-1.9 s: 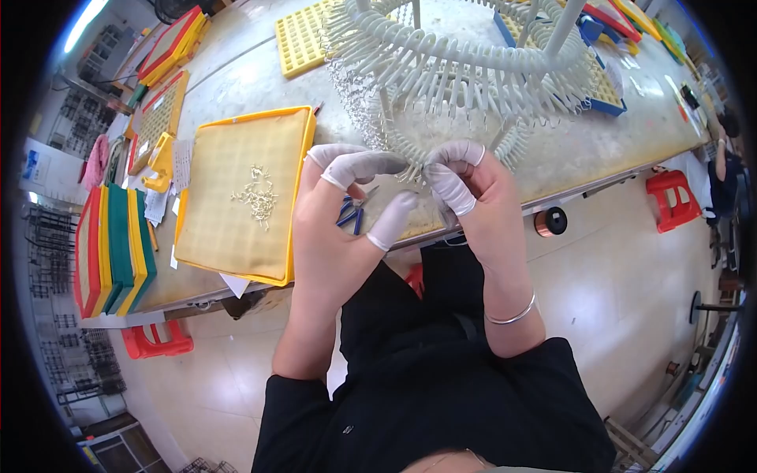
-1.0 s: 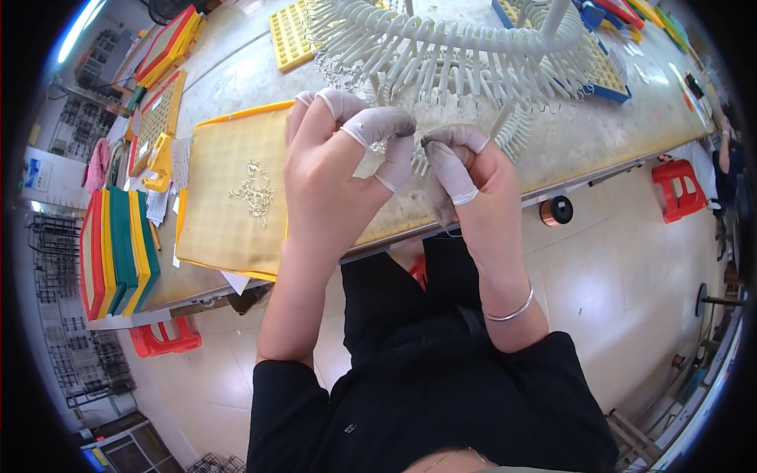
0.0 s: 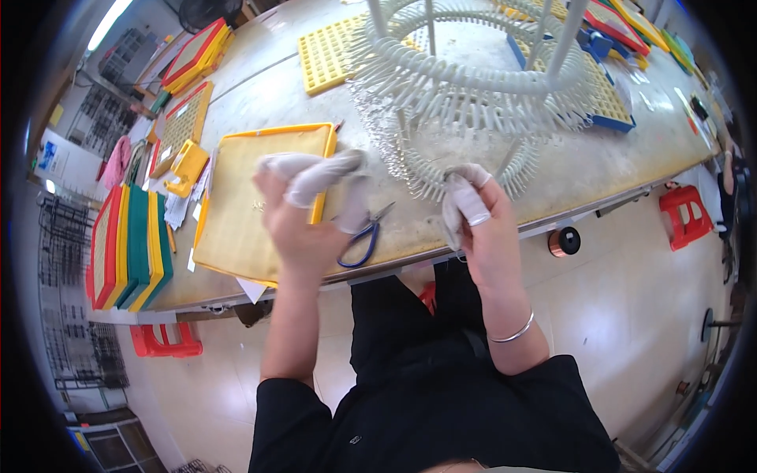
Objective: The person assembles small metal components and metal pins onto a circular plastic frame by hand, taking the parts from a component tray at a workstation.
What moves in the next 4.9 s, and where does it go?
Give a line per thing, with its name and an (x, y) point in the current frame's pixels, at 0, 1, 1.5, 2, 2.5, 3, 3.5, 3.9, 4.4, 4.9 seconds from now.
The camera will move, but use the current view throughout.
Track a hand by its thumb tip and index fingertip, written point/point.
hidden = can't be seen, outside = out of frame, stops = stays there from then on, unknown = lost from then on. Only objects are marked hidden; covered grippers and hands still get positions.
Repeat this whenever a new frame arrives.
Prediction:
small silver metal component: hidden (270, 182) (447, 178) (447, 181) (447, 169) hidden hidden hidden hidden hidden
small silver metal component: hidden hidden hidden hidden hidden hidden hidden (271, 187) (438, 204) (443, 194)
left hand: (362, 179)/(361, 163) (269, 191)/(263, 186) (430, 184)/(429, 170) (429, 182)/(434, 170) (427, 180)/(436, 168) (360, 183)/(334, 172) (259, 204)/(255, 200) (272, 195)/(267, 191) (418, 211)/(421, 200) (420, 192)/(429, 181)
right hand: (450, 188)/(443, 179) (482, 186)/(468, 172) (462, 195)/(458, 185) (459, 198)/(457, 186) (461, 169)/(461, 161) (456, 192)/(448, 190) (475, 192)/(464, 184) (483, 194)/(470, 180) (444, 210)/(443, 200) (455, 203)/(451, 193)

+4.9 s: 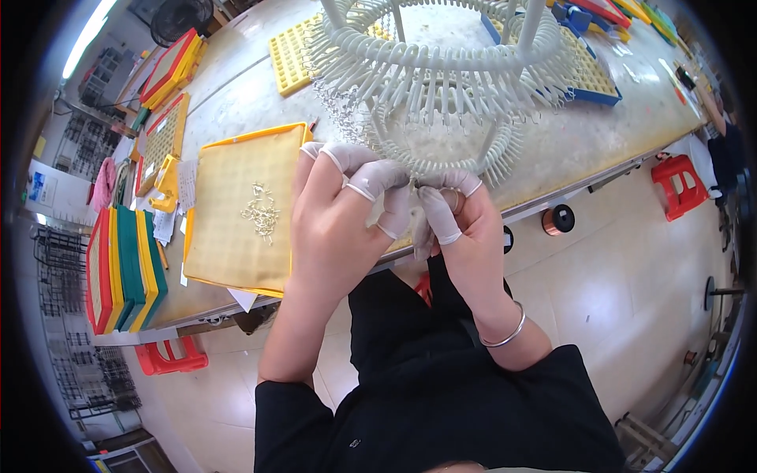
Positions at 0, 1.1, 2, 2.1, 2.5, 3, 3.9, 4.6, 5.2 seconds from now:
small silver metal component: hidden hidden hidden (236, 208) (292, 200) (405, 204) (412, 195) (419, 186) hidden
left hand: (389, 186)/(395, 173) (396, 186)/(397, 174) (242, 216)/(237, 211) (236, 214)/(231, 210) (282, 201)/(280, 193) (396, 216)/(387, 198) (392, 201)/(393, 191) (394, 190)/(403, 175) (392, 189)/(391, 181)
right hand: (427, 193)/(423, 183) (430, 190)/(423, 188) (451, 188)/(439, 180) (453, 187)/(442, 179) (450, 195)/(438, 182) (417, 211)/(409, 200) (432, 204)/(425, 191) (428, 197)/(429, 187) (432, 205)/(426, 205)

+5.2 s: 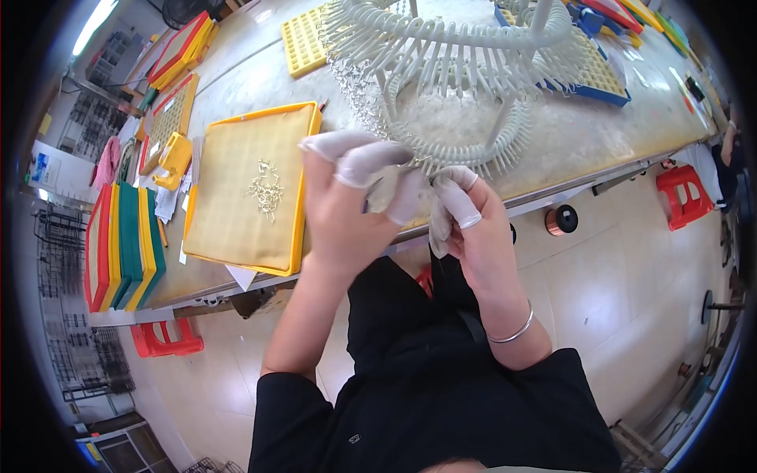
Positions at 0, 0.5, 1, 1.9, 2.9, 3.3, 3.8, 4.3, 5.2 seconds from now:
small silver metal component: hidden hidden (268, 178) (422, 177) (429, 169) (431, 175) hidden hidden hidden
left hand: (401, 165)/(401, 154) (235, 196)/(231, 190) (264, 188)/(260, 179) (402, 184)/(402, 173) (405, 180)/(415, 163) (414, 180)/(417, 170) (232, 187)/(229, 180) (247, 190)/(243, 186) (243, 197)/(238, 195)
right hand: (440, 184)/(434, 184) (449, 180)/(439, 174) (462, 184)/(452, 170) (440, 190)/(436, 181) (440, 177)/(444, 166) (447, 187)/(436, 189) (467, 183)/(457, 172) (461, 179)/(452, 174) (431, 200)/(431, 188)

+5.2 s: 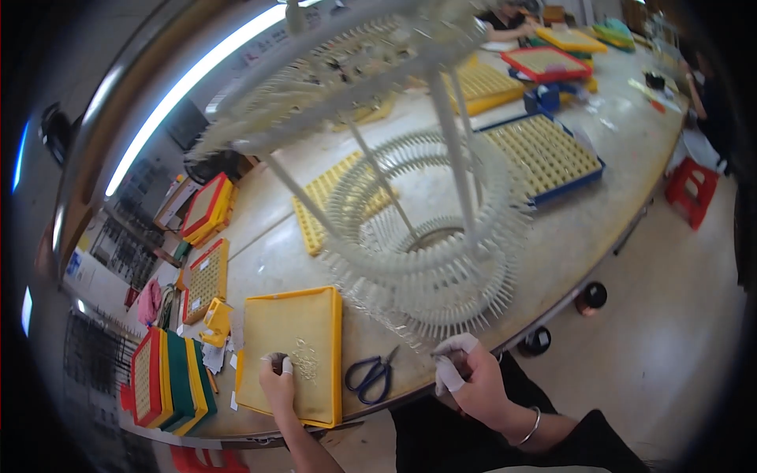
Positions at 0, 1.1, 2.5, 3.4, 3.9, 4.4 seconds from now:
small silver metal component: (287, 357) (431, 363) (435, 350) hidden hidden hidden
small silver metal component: hidden hidden hidden hidden (288, 355) (385, 384)
left hand: (286, 362)/(281, 359) (416, 370)/(416, 363) (418, 363)/(422, 353) (280, 367)/(276, 361) (284, 359)/(281, 358) (372, 383)/(381, 378)
right hand: (438, 364)/(438, 354) (443, 369)/(448, 360) (444, 349)/(443, 342) (459, 359)/(449, 357) (458, 362)/(448, 359) (449, 378)/(442, 366)

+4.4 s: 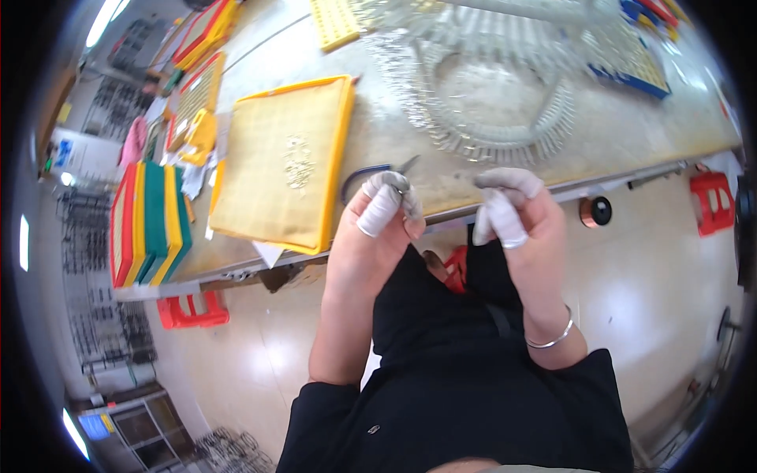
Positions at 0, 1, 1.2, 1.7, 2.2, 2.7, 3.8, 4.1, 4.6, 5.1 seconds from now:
small silver metal component: (400, 189) (470, 187) (476, 176) (478, 173) (474, 173) hidden hidden hidden hidden hidden
small silver metal component: hidden hidden hidden hidden hidden hidden (358, 163) (474, 187) (478, 184) (478, 168)
left hand: (382, 185)/(396, 179) (451, 196)/(451, 182) (456, 180)/(459, 169) (455, 174)/(465, 162) (454, 181)/(462, 167) (292, 171)/(288, 158) (346, 167)/(344, 157) (452, 197)/(451, 184) (458, 186)/(470, 176) (455, 177)/(469, 167)
right hand: (490, 198)/(481, 180) (488, 190)/(483, 184) (489, 190)/(485, 181) (484, 191)/(485, 180) (491, 182)/(485, 177) (498, 185)/(485, 177) (494, 200)/(487, 188) (489, 203)/(487, 187) (485, 204)/(490, 190) (487, 173)/(487, 165)

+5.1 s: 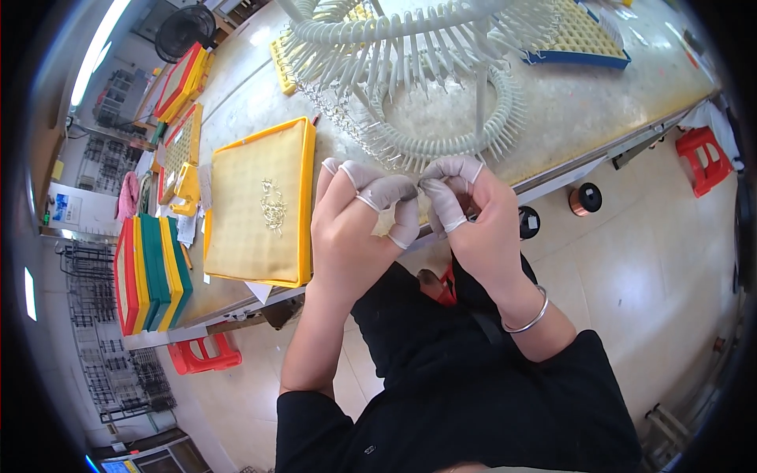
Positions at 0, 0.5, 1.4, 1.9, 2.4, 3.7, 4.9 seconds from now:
small silver metal component: hidden hidden hidden (254, 198) (415, 214) (411, 224) (422, 205)
left hand: (399, 198)/(405, 187) (356, 216)/(335, 205) (254, 202)/(248, 201) (255, 205)/(251, 198) (396, 220)/(386, 208) (396, 227)/(389, 219) (403, 214)/(405, 203)
right hand: (428, 189)/(429, 180) (438, 201)/(433, 199) (460, 201)/(455, 193) (458, 205)/(452, 194) (439, 218)/(442, 205) (436, 222)/(436, 208) (432, 215)/(435, 200)

